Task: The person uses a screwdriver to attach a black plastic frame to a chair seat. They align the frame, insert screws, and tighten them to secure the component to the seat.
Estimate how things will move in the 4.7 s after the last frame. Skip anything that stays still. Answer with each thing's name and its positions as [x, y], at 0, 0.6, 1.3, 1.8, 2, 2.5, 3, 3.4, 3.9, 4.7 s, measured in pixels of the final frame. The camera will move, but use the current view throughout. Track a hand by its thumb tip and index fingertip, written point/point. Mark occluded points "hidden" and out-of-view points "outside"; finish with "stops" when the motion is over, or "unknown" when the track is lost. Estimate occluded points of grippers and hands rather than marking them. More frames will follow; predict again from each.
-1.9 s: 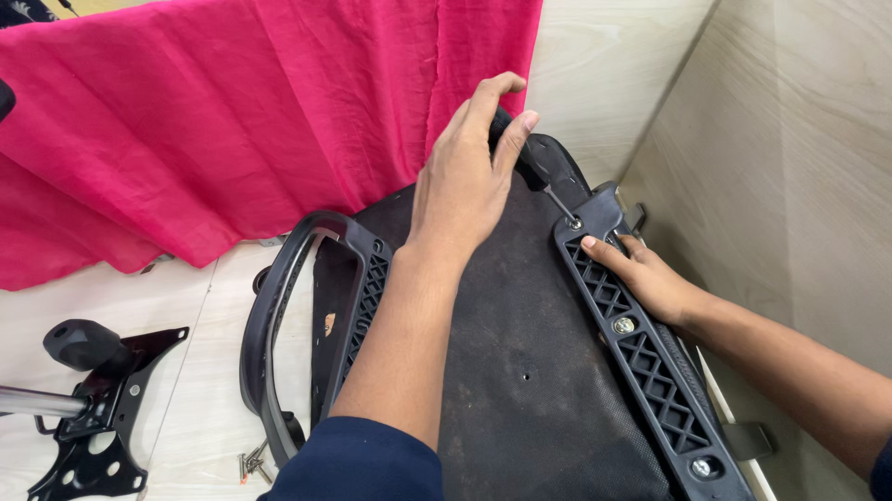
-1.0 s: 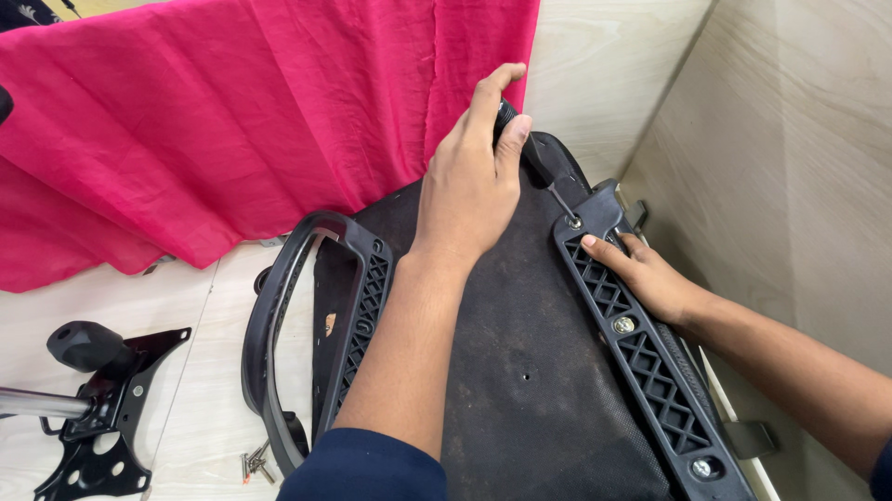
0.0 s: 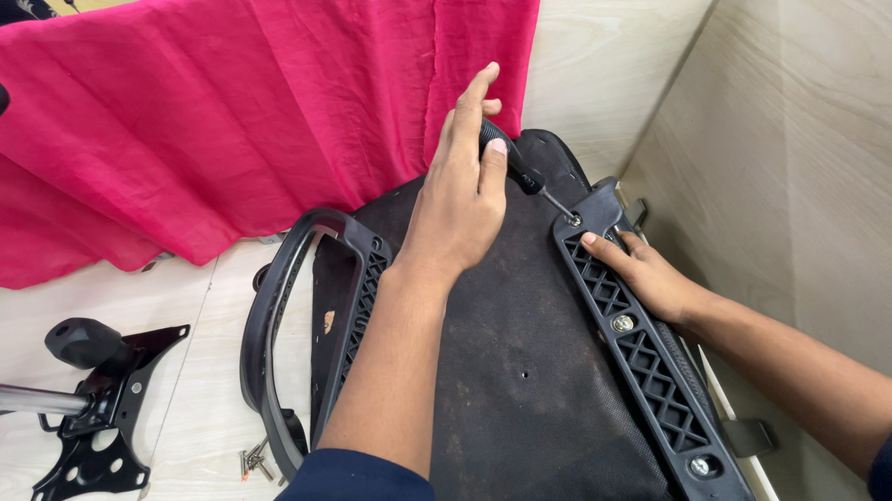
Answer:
left hand: [505, 124]/[489, 54] [509, 128]/[489, 70] [515, 117]/[491, 77] [537, 129]/[484, 60] [505, 135]/[479, 72] [546, 131]/[518, 88] [519, 141]/[494, 114] [510, 132]/[490, 80] [502, 136]/[488, 78] [518, 131]/[499, 108]

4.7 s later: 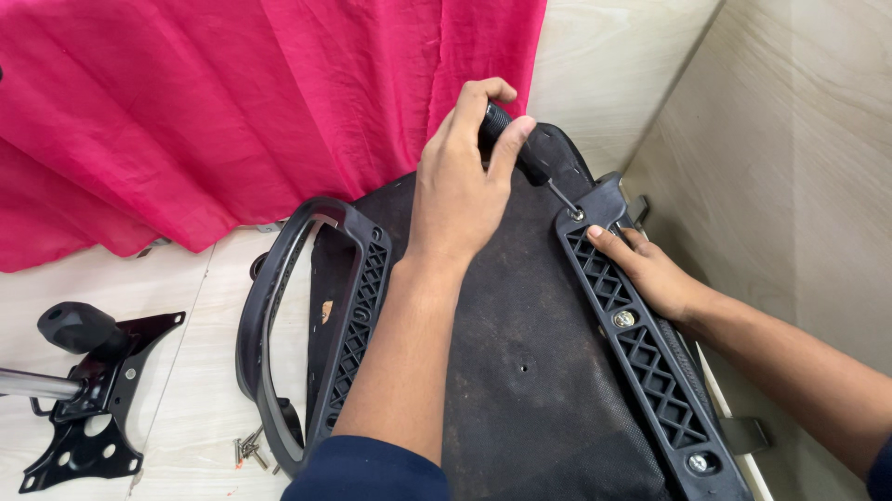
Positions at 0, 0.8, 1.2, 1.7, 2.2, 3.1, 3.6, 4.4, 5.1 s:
left hand: [527, 122]/[508, 98] [522, 123]/[497, 106] [520, 117]/[489, 64] [498, 128]/[472, 59] [504, 130]/[480, 58] [511, 112]/[490, 55] [499, 123]/[486, 66] [492, 144]/[477, 106] [514, 125]/[496, 81]

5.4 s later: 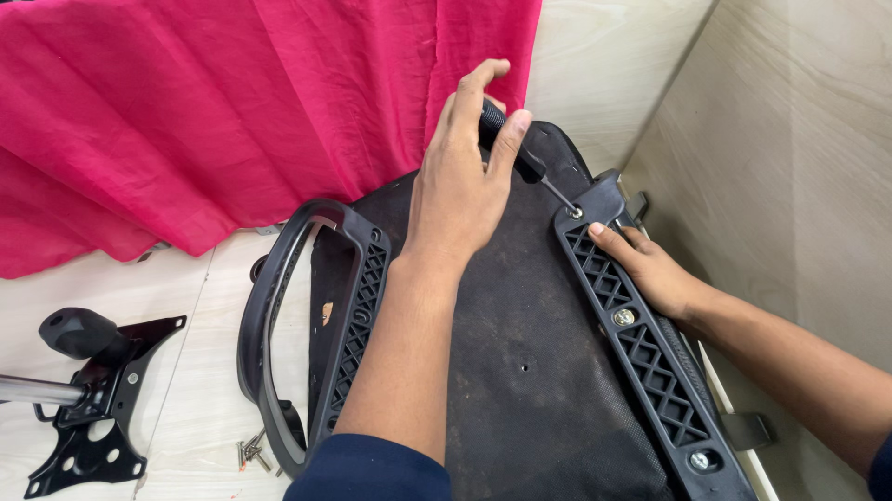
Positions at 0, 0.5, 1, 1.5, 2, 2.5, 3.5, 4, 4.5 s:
left hand: [531, 106]/[503, 48] [524, 120]/[494, 114] [512, 117]/[506, 77] [508, 120]/[480, 60] [503, 136]/[486, 143] [519, 124]/[498, 105] [491, 123]/[478, 44] [501, 117]/[472, 92] [520, 118]/[490, 130]

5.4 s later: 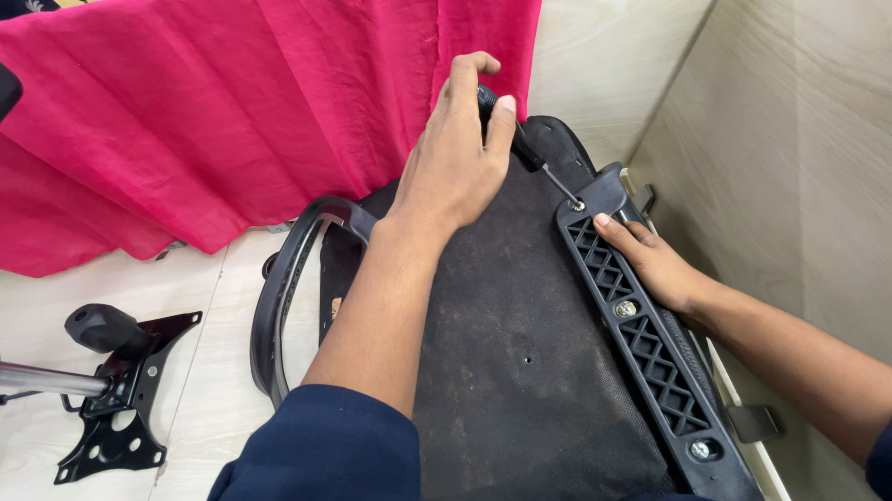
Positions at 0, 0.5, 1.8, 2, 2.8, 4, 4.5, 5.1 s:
black-handled screwdriver: [525, 150] [522, 150] [511, 160] [506, 159] [516, 152] stops
left hand: [509, 91]/[496, 64] [514, 101]/[495, 117] [497, 115]/[470, 137] [493, 116]/[470, 69] [490, 92]/[497, 56] [511, 87]/[504, 52] [506, 91]/[502, 53] [511, 103]/[481, 112]

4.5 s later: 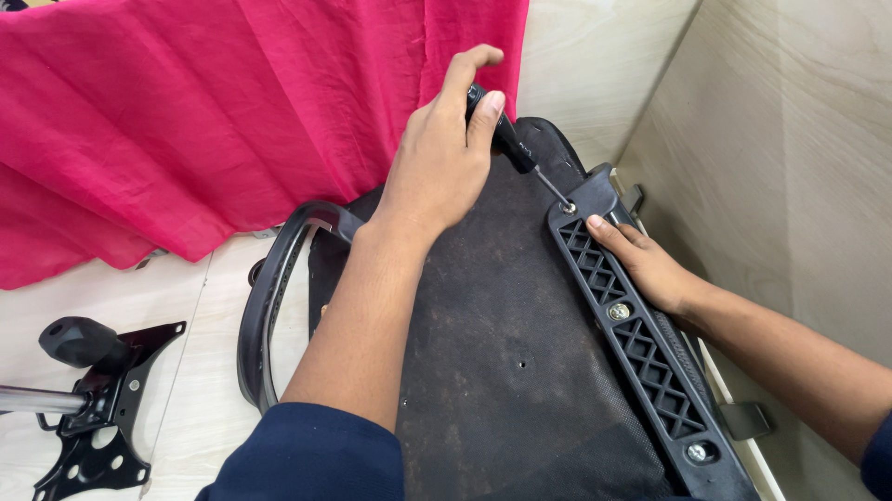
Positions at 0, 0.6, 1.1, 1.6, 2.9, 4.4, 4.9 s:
left hand: [498, 94]/[493, 56] [503, 106]/[473, 115] [506, 97]/[501, 70] [495, 82]/[496, 40] [486, 102]/[480, 48] [520, 94]/[505, 68] [505, 113]/[472, 128]

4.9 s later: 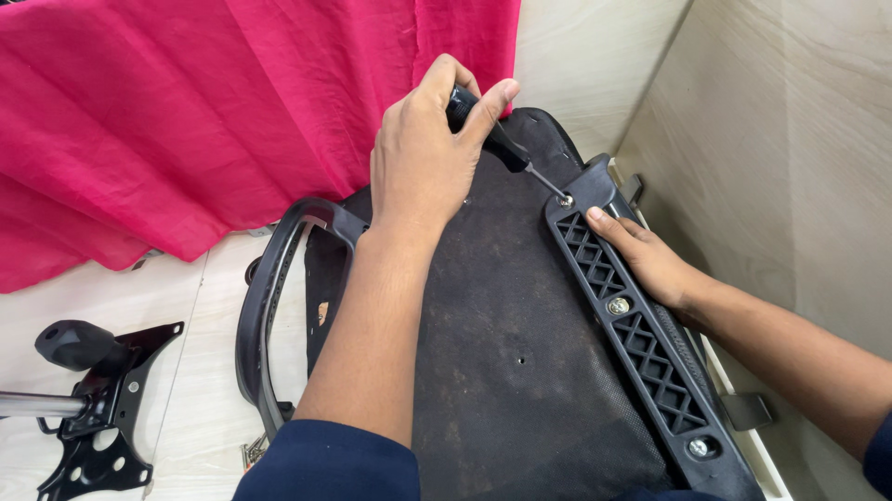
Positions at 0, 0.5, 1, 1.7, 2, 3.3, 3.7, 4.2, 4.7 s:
black-handled screwdriver: [505, 149] [508, 151] [512, 144] [514, 148] [500, 149] [536, 151] [504, 259] [490, 258] [493, 254]
left hand: [502, 103]/[468, 120] [502, 105]/[474, 117] [500, 77]/[481, 29] [516, 94]/[482, 104] [461, 78]/[447, 58] [559, 148]/[542, 122] [566, 211]/[555, 194] [566, 203]/[555, 195] [577, 196]/[549, 202]

